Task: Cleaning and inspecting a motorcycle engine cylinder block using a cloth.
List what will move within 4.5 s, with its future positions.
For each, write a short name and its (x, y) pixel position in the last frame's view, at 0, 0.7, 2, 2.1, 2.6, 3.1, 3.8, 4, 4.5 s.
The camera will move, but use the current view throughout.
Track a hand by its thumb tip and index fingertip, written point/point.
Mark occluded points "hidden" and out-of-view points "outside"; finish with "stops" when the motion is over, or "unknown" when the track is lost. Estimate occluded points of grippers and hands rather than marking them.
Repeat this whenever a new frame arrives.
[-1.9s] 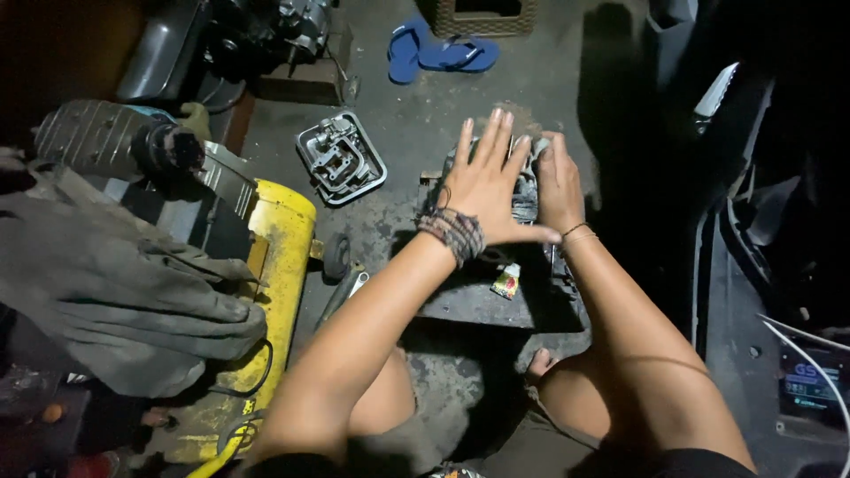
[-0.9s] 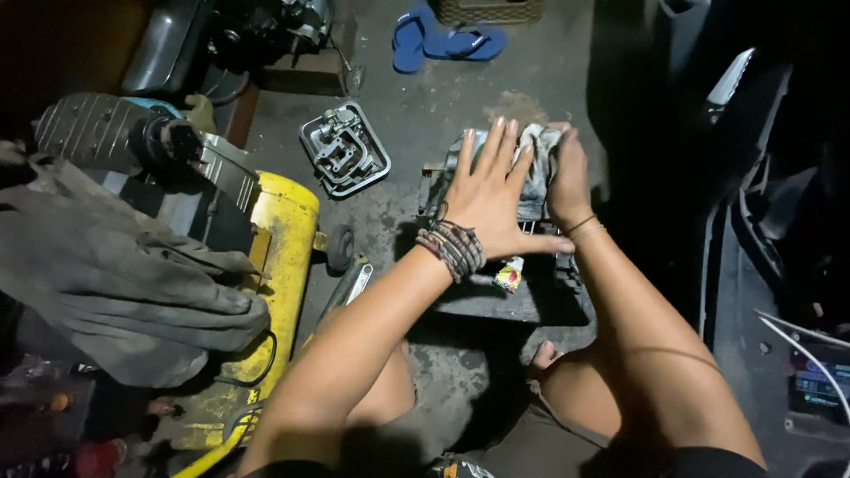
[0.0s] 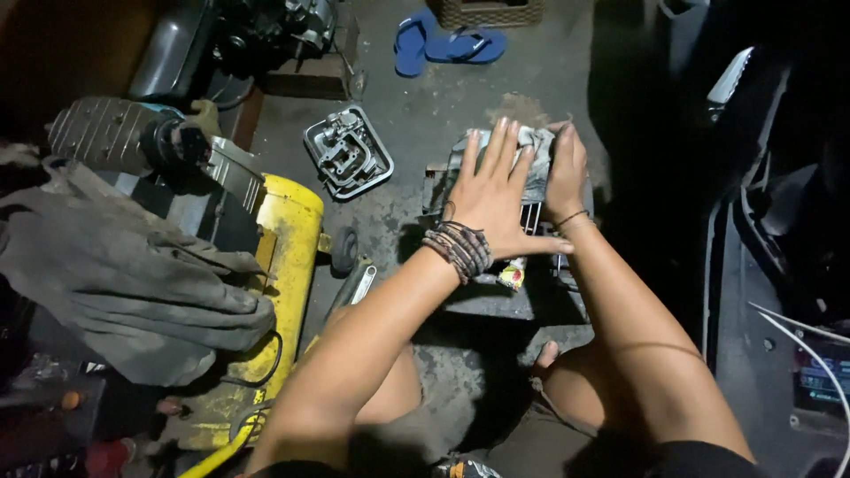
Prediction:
left hand: (571, 251)/(530, 148) (572, 224)/(533, 129) (570, 215)/(535, 125) (573, 218)/(537, 125) (572, 228)/(536, 132) (568, 249)/(538, 145) (565, 226)/(533, 129) (562, 240)/(533, 136) (564, 256)/(534, 150)
right hand: (572, 130)/(543, 131) (567, 132)/(542, 136) (565, 134)/(543, 137) (565, 134)/(542, 138) (565, 130)/(560, 124) (564, 135)/(557, 126) (570, 134)/(555, 133) (567, 136)/(554, 132) (567, 135)/(557, 126)

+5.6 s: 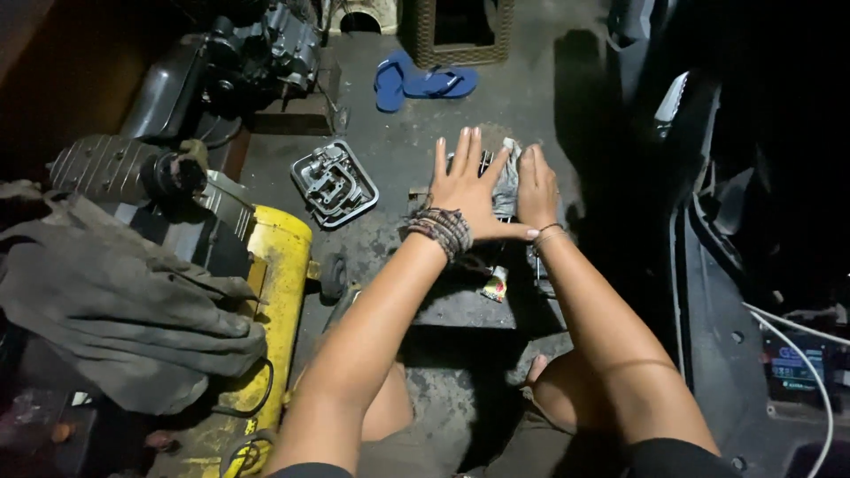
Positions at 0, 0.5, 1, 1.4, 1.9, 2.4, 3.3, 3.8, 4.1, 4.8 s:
dirty grey-white cloth: (506, 179) (504, 178) (503, 183) (503, 181) (503, 181) (504, 175) (585, 212) (630, 188) (623, 172) (530, 152)
left hand: (532, 236)/(502, 149) (534, 242)/(497, 154) (536, 243)/(499, 155) (533, 246)/(500, 156) (532, 245)/(501, 162) (533, 213)/(501, 147) (524, 226)/(524, 175) (530, 193)/(521, 159) (494, 205)/(470, 119) (478, 183)/(455, 151)
right hand: (529, 153)/(517, 167) (527, 152)/(514, 168) (520, 155)/(510, 165) (523, 151)/(514, 166) (522, 148)/(511, 156) (518, 156)/(516, 150) (614, 160)/(598, 164) (752, 157)/(724, 137) (653, 143)/(644, 133) (534, 163)/(530, 147)

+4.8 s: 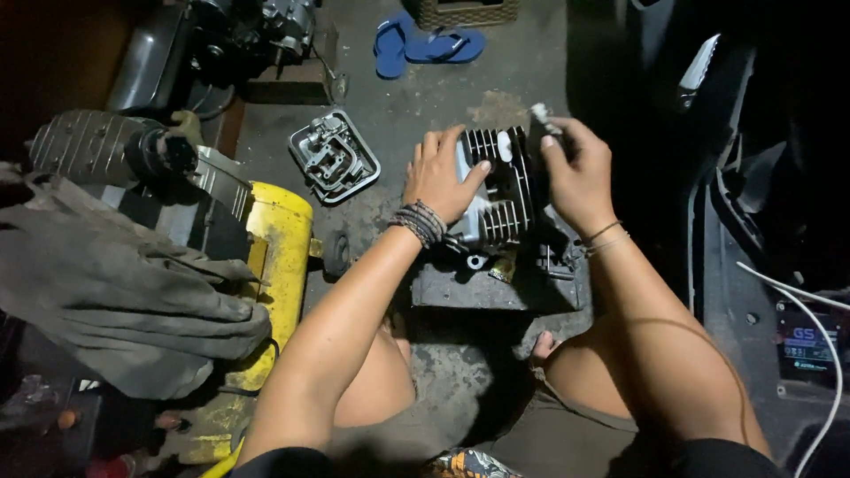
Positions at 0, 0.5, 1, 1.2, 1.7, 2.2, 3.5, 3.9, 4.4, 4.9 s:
dirty grey-white cloth: (542, 130) (510, 133) (508, 138) (512, 153) (504, 145) (502, 132) stops
left hand: (485, 164)/(460, 129) (479, 135)/(478, 132) (473, 132)/(474, 133) (475, 130)/(475, 133) (472, 131)/(470, 131) (475, 138)/(471, 136) stops
right hand: (546, 142)/(542, 125) (488, 174)/(500, 130) (482, 184)/(497, 135) (489, 198)/(500, 155) (483, 187)/(498, 140) (479, 171)/(494, 129) (481, 171)/(491, 124) (485, 180)/(493, 139) stops

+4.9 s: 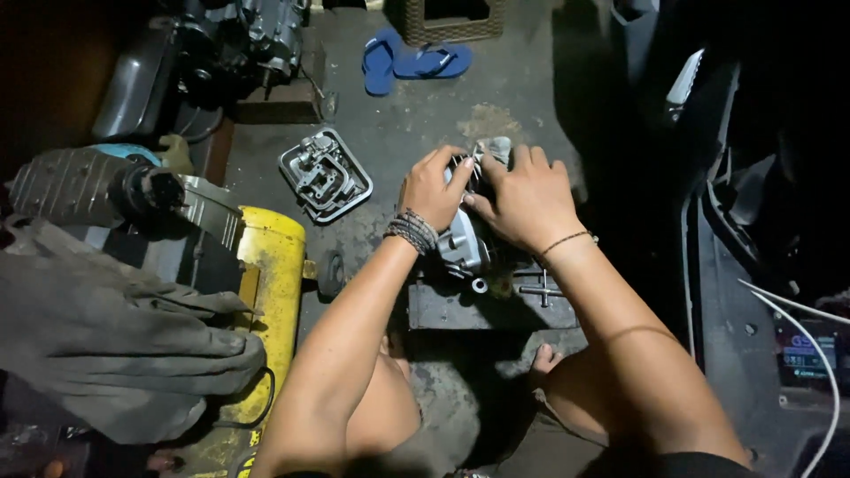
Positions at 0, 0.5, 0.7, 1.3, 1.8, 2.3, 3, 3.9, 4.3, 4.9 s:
dirty grey-white cloth: (494, 154) (498, 157) (503, 169) (498, 158) (506, 171) (508, 172) (498, 150) (499, 154) (497, 152) (506, 168)
right hand: (477, 202)/(487, 156) (478, 211)/(494, 154) (481, 223)/(496, 166) (479, 210)/(493, 156) (488, 225)/(496, 172) (489, 228)/(496, 176) (479, 201)/(485, 151) (481, 209)/(495, 156) (482, 207)/(493, 154) (487, 222)/(494, 183)

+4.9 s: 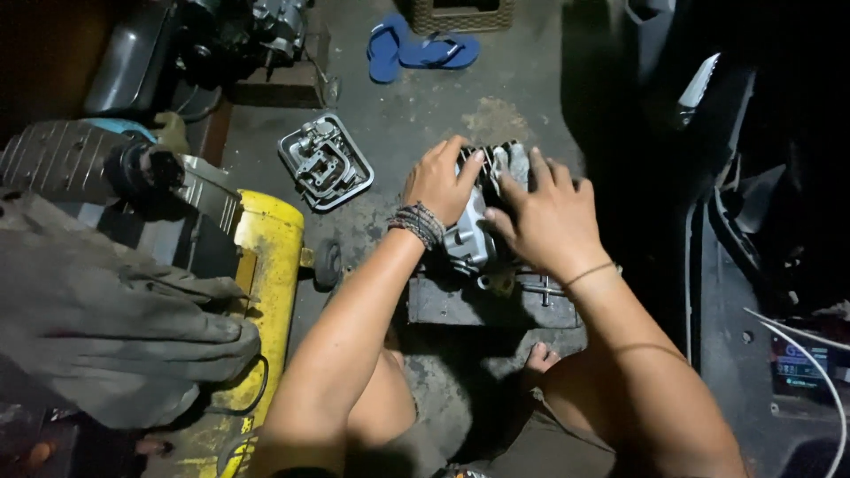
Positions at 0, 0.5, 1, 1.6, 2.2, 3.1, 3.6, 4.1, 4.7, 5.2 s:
dirty grey-white cloth: (515, 163) (514, 159) (510, 145) (514, 151) (514, 149) (511, 146) (513, 150) (596, 161) (586, 167) (537, 157)
right hand: (493, 216)/(502, 177) (496, 212)/(504, 170) (484, 195)/(501, 150) (489, 205)/(503, 157) (491, 203)/(502, 157) (484, 202)/(501, 146) (488, 205)/(506, 151) (635, 141)/(622, 128) (636, 136)/(621, 115) (554, 173)/(544, 135)

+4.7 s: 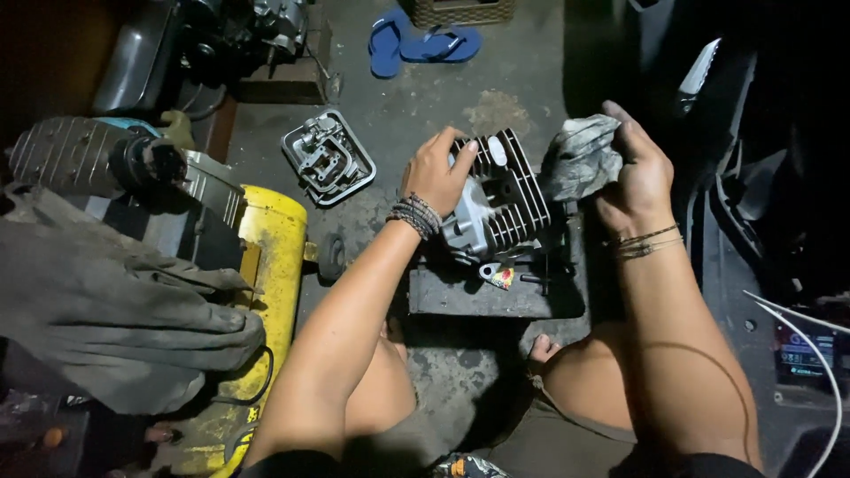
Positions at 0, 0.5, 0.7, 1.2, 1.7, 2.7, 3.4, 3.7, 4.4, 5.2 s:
dirty grey-white cloth: (582, 157) (531, 146) (519, 151) (501, 151) (486, 136) (503, 141) (494, 135) (502, 150) (504, 135) (500, 126)
finned metal engine cylinder block: (493, 195) (486, 197) (483, 200) (480, 200) stops
right hand: (630, 124)/(615, 104) (549, 162)/(537, 124) (515, 185)/(504, 138) (506, 198)/(506, 130) (496, 179)/(501, 115) (499, 200)/(492, 141) (491, 183)/(484, 127) (493, 211)/(487, 149) (487, 199)/(487, 142) (477, 185)/(484, 129)

